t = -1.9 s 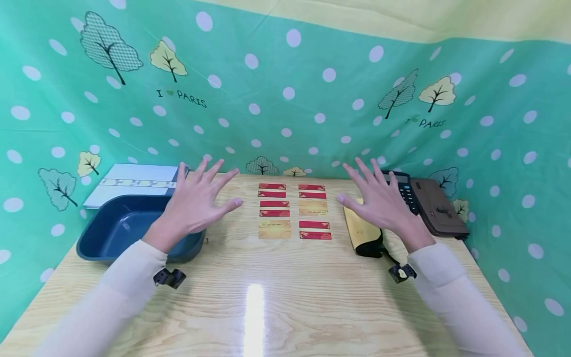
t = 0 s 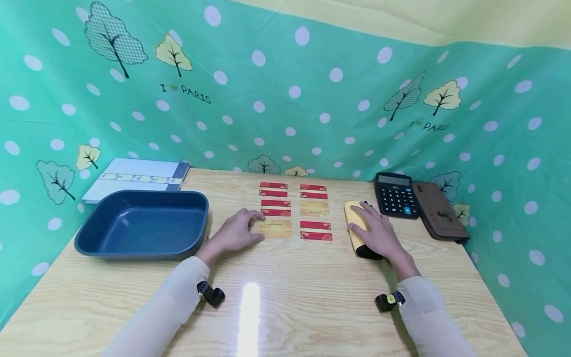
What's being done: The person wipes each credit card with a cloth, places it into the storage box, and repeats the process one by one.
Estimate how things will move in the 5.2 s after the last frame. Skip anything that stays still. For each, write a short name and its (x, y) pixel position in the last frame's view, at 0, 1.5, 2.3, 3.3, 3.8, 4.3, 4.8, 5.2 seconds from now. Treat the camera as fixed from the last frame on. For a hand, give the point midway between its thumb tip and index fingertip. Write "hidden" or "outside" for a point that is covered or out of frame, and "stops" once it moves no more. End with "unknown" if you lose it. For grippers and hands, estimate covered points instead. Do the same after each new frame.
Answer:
gold credit card: (276, 229) (278, 220) (282, 197) (283, 203) (282, 204) (293, 201) (287, 196) (285, 196)
folded yellow cloth: (363, 230) (347, 217) (318, 215) (304, 222) (302, 224) (316, 215) (330, 210) (333, 209)
left hand: (261, 230) (261, 216) (265, 195) (280, 202) (280, 202) (276, 199) (268, 196) (264, 193)
right hand: (349, 216) (337, 204) (306, 204) (291, 213) (289, 215) (304, 203) (319, 197) (322, 196)

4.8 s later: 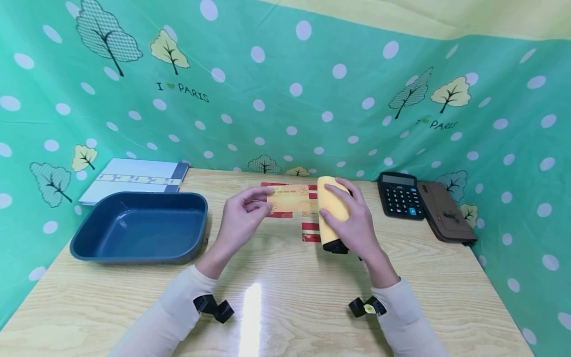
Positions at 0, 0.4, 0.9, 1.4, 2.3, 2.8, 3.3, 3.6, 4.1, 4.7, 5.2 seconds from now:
gold credit card: (288, 198) (286, 199) (287, 197) (285, 200) (286, 201) (290, 203) (286, 207) (283, 209) (287, 209) (294, 206) (287, 199)
folded yellow cloth: (333, 213) (336, 213) (336, 212) (335, 214) (327, 217) (317, 222) (309, 228) (305, 230) (311, 227) (328, 218) (333, 216)
left hand: (268, 198) (264, 195) (264, 195) (263, 196) (265, 195) (271, 199) (279, 203) (281, 205) (280, 205) (274, 201) (264, 193)
right hand: (321, 199) (324, 198) (324, 198) (323, 199) (314, 204) (303, 212) (294, 217) (290, 220) (296, 215) (315, 204) (320, 202)

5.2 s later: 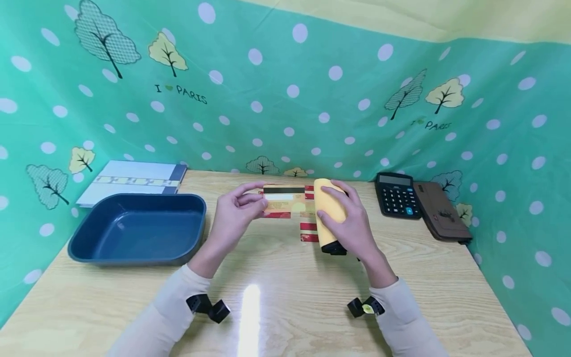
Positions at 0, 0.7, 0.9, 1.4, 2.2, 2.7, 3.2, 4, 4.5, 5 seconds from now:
gold credit card: (285, 199) (220, 188) (200, 195) (174, 207) (177, 218) (175, 221) (176, 227) stops
folded yellow cloth: (330, 215) (331, 216) (331, 216) (333, 216) (334, 215) (334, 216) (335, 215) (344, 211) (353, 209) (364, 205)
left hand: (262, 193) (195, 178) (173, 185) (147, 200) (157, 209) (154, 211) (150, 210) (191, 203) (254, 211) (293, 229)
right hand: (318, 202) (318, 201) (318, 201) (320, 200) (321, 200) (321, 201) (323, 199) (332, 196) (342, 193) (354, 188)

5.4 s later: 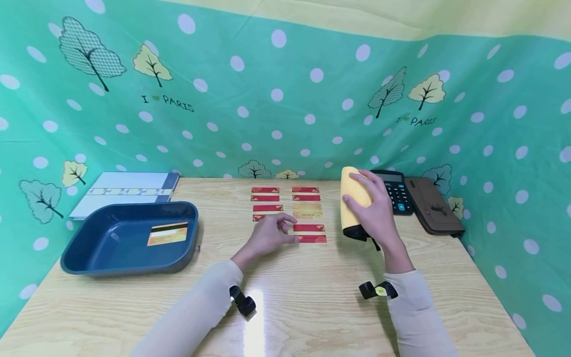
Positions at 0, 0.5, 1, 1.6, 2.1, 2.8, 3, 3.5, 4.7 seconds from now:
red credit card: (310, 233) (310, 233) (309, 234) (306, 229) (303, 216) (276, 202) (274, 200) (275, 198) (280, 204)
folded yellow cloth: (355, 202) (355, 202) (354, 203) (354, 203) (352, 204) (341, 207) (337, 209) (324, 213) (309, 223)
left hand: (295, 233) (295, 234) (295, 234) (292, 231) (286, 217) (257, 200) (256, 199) (258, 198) (268, 202)
right hand: (346, 186) (345, 185) (344, 186) (344, 187) (341, 188) (330, 192) (324, 194) (312, 200) (293, 212)

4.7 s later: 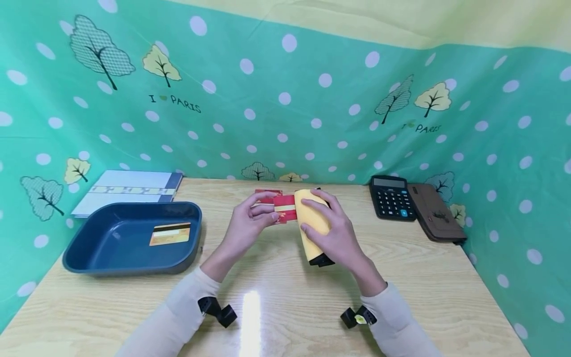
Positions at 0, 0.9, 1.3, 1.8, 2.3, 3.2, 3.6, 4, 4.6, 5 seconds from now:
folded yellow cloth: (314, 226) (303, 234) (310, 227) (326, 219) (332, 216) stops
left hand: (273, 205) (279, 211) (278, 211) (275, 209) (274, 208) (268, 204) (265, 201) (264, 203) (263, 199) (262, 199)
right hand: (299, 215) (287, 223) (295, 215) (313, 204) stops

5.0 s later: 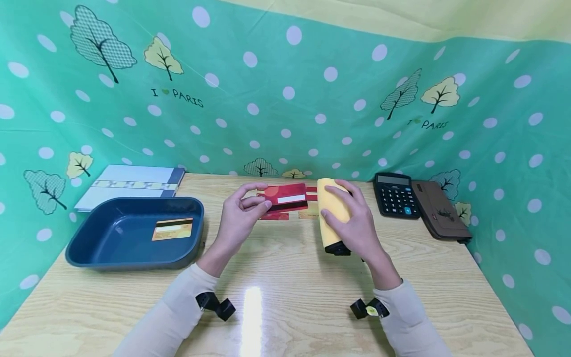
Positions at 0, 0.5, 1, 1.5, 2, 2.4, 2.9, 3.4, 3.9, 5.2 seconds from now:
red credit card: (286, 197) (287, 203) (290, 202) (290, 204) (285, 208) (284, 210) (292, 209) (297, 208) (291, 202) (181, 202)
folded yellow cloth: (334, 215) (327, 218) (324, 221) (318, 225) (309, 231) (306, 233) (318, 223) (332, 216) stops
left hand: (265, 196) (268, 199) (271, 199) (277, 203) (281, 206) (282, 207) (281, 206) (276, 204) (268, 197) (150, 197)
right hand: (321, 201) (314, 204) (310, 208) (303, 213) (293, 219) (289, 221) (304, 209) (320, 200) (325, 198) (325, 200)

